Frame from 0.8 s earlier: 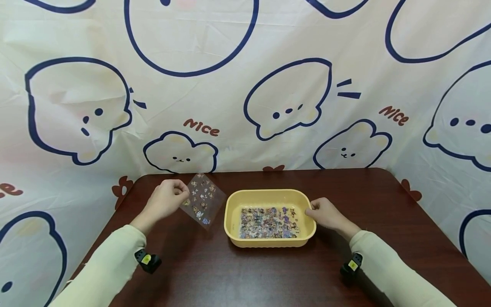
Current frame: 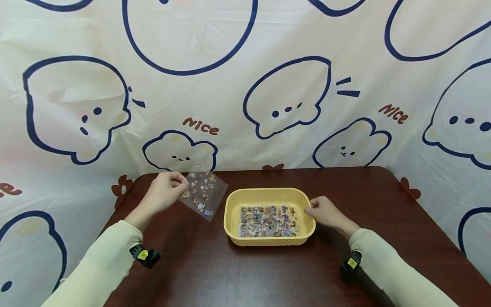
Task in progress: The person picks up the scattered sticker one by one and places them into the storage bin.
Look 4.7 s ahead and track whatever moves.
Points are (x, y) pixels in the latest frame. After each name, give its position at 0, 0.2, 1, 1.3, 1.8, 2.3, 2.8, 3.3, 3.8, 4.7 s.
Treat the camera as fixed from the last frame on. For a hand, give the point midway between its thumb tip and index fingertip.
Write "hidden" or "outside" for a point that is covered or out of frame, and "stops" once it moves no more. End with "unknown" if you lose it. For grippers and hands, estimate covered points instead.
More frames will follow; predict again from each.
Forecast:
clear sticker sheet: (203, 193) (206, 192) (217, 193) (221, 193) (228, 198) (235, 199) (242, 203) (248, 206) (250, 210) (253, 213)
left hand: (182, 185) (184, 184) (196, 189) (201, 193) (210, 198) (216, 200) (222, 205) (227, 208) (230, 211) (233, 212)

